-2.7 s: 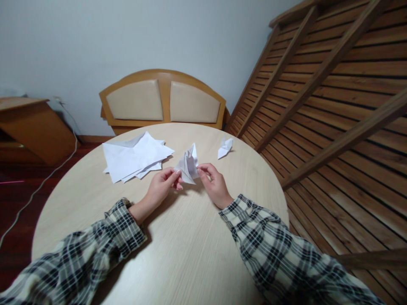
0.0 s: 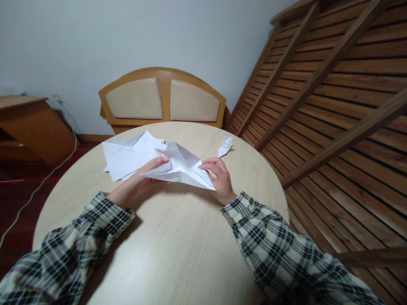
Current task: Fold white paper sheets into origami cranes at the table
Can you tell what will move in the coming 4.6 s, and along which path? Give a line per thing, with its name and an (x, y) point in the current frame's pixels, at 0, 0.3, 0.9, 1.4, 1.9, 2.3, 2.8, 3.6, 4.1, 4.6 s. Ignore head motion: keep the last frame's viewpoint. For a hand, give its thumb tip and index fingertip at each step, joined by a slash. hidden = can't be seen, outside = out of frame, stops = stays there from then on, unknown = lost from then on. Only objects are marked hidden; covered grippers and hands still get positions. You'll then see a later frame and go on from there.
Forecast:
white origami paper (crane/creased sheet): (180, 168) (181, 169) (179, 164) (176, 162) (183, 169) (185, 167) (189, 165) (123, 150) stops
white origami paper crane: (225, 147) (225, 147) (225, 147) (225, 147) (225, 147) (225, 147) (225, 147) (225, 147) (215, 148) (181, 177)
left hand: (166, 160)/(170, 163) (170, 173)/(169, 165) (167, 160)/(164, 166) (153, 152)/(155, 155) (165, 159)/(165, 165) (157, 153)/(161, 158) (158, 153)/(157, 162) (110, 155)/(97, 150) (169, 163)/(168, 153) (186, 180)/(185, 165)
right hand: (203, 169)/(198, 169) (203, 168)/(198, 169) (203, 168)/(198, 167) (202, 168)/(195, 166) (198, 170)/(207, 159) (211, 159)/(207, 162) (215, 155)/(212, 159) (230, 149)/(228, 146) (221, 150)/(218, 146) (192, 173)/(190, 171)

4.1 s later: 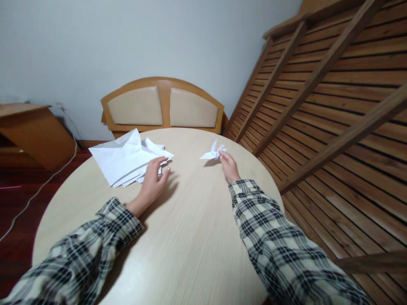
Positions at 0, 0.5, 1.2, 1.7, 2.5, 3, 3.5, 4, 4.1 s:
white origami paper crane: (214, 153) (180, 182) (181, 185) (182, 183) (183, 182) (184, 182) (182, 182) (188, 177) (189, 176)
left hand: (169, 169)/(168, 159) (185, 185)/(184, 170) (188, 191)/(188, 172) (188, 192)/(184, 165) (188, 191)/(184, 166) (188, 193)/(186, 171) (186, 190)/(184, 167) (185, 182)/(185, 185) (185, 181)/(184, 187)
right hand: (219, 156)/(216, 152) (191, 179)/(189, 176) (192, 179)/(190, 169) (195, 176)/(194, 171) (197, 173)/(196, 172) (199, 170)/(198, 172) (191, 177)/(192, 179) stops

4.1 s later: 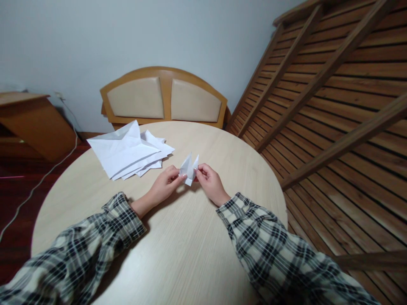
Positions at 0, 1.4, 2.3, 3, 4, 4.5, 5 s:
white origami paper crane: (189, 170) (183, 176) (188, 180) (181, 181) (198, 175) (191, 180) (182, 180)
left hand: (186, 176)/(184, 182) (189, 183)/(188, 172) (182, 175)/(180, 176) (179, 171)/(177, 168) (190, 185)/(193, 172) (189, 187)/(189, 165) (182, 174)/(177, 183)
right hand: (193, 170)/(193, 173) (188, 179)/(186, 178) (190, 175)/(193, 171) (189, 180)/(184, 176) (198, 166)/(198, 170) (194, 170)/(200, 161) (191, 170)/(188, 183)

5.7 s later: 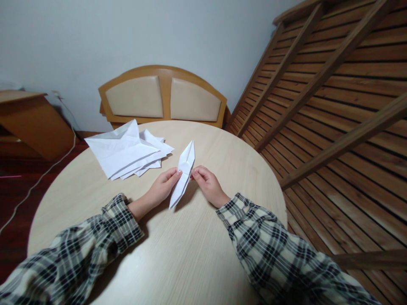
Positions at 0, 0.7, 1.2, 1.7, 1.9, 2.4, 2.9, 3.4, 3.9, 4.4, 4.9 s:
white origami paper crane: (184, 175) (189, 166) (187, 173) (187, 173) (187, 179) (191, 179) (190, 177) (188, 178) (188, 172) stops
left hand: (184, 173)/(185, 178) (187, 179)/(185, 176) (185, 175)/(183, 176) (183, 172)/(181, 175) (184, 174)/(179, 171) (190, 182)/(191, 171) (187, 179)/(190, 170) (182, 174)/(186, 169) (182, 175)/(185, 165) stops
right hand: (191, 171)/(190, 179) (190, 176)/(191, 175) (187, 174)/(190, 171) (188, 172)/(192, 176) (190, 170)/(193, 177) (194, 168)/(196, 177) (194, 168)/(202, 179) (194, 169)/(200, 170) (192, 174)/(193, 170) (195, 172)/(193, 164) (191, 170)/(191, 171)

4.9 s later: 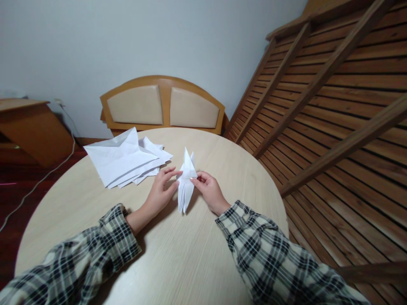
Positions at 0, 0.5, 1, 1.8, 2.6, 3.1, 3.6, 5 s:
white origami paper crane: (187, 180) (179, 169) (182, 179) (181, 178) (184, 181) stops
left hand: (179, 181)/(182, 173) (183, 183)/(187, 181) (180, 180)/(182, 178) (180, 180)/(180, 179) (181, 182)/(181, 182) (182, 183)/(184, 180) (181, 181)/(181, 181) (183, 183)/(182, 183)
right hand: (190, 179)/(190, 179) (184, 188)/(178, 186) (194, 180)/(189, 176) (189, 183)/(187, 178) (193, 181)/(187, 175) (194, 180)/(189, 178) (193, 179)/(189, 177) (190, 181)/(193, 182)

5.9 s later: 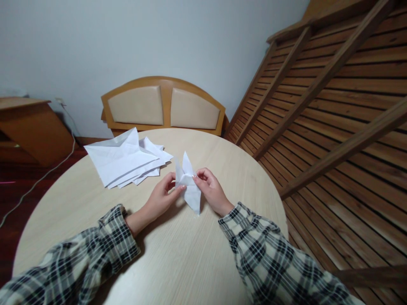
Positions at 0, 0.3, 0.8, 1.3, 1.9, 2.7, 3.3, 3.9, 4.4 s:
white origami paper crane: (189, 181) (187, 183) (189, 176) (183, 165) (185, 171) (185, 181) (186, 173) (183, 169) (188, 173)
left hand: (186, 186)/(184, 182) (179, 176)/(182, 179) (169, 171)/(162, 181) (161, 161)/(161, 167) (164, 167)/(165, 170) (186, 198)/(186, 174) (178, 179)/(171, 170) (170, 171)/(163, 168) (164, 167)/(158, 168)
right hand: (193, 178)/(195, 178) (193, 181)/(195, 185) (203, 178)/(208, 190) (206, 169)/(205, 167) (205, 171)/(206, 168) (198, 176)/(201, 167) (195, 176)/(199, 166) (199, 172)/(205, 165) (205, 169)/(207, 166)

